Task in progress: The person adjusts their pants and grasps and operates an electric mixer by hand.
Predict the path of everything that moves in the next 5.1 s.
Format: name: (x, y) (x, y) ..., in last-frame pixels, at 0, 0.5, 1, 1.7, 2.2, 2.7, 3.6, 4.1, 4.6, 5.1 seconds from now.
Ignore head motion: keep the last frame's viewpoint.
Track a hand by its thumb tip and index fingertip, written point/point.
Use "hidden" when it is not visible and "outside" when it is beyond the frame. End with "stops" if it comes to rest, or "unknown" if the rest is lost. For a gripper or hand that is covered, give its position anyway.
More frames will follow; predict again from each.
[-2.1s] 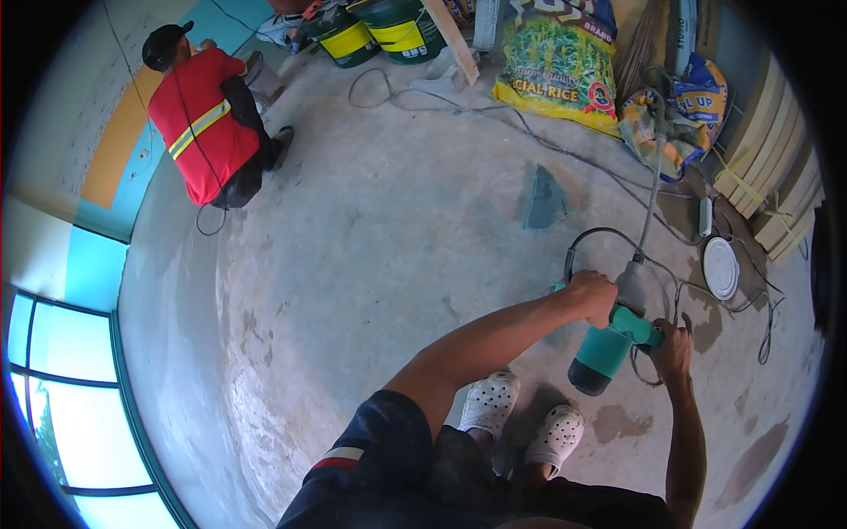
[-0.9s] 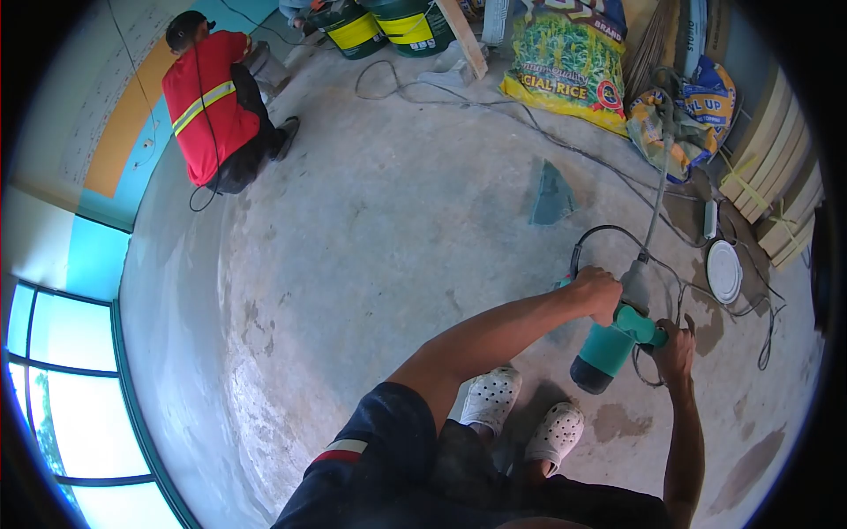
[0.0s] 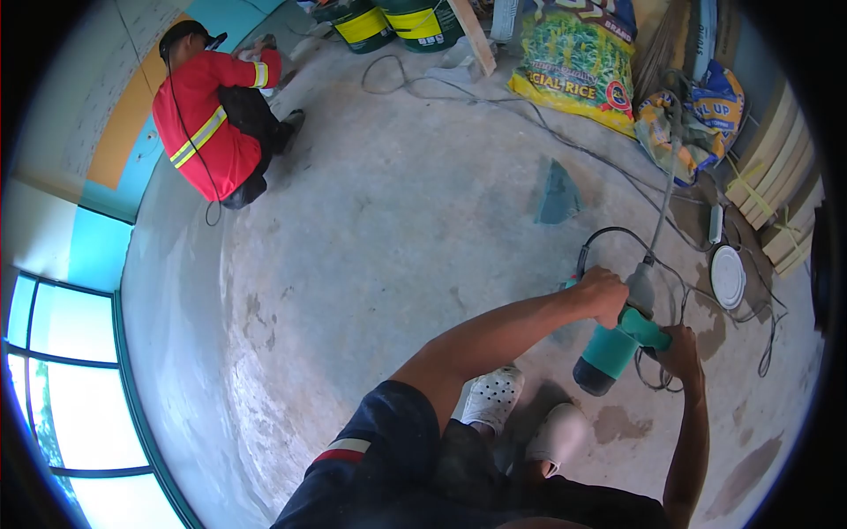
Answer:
left hand: (602, 315)/(603, 306) (602, 315)/(604, 304) (602, 315)/(605, 303) (603, 313)/(605, 301) (603, 312)/(606, 301) (601, 318)/(600, 309) (595, 325)/(597, 324) (606, 315)/(609, 312) stops

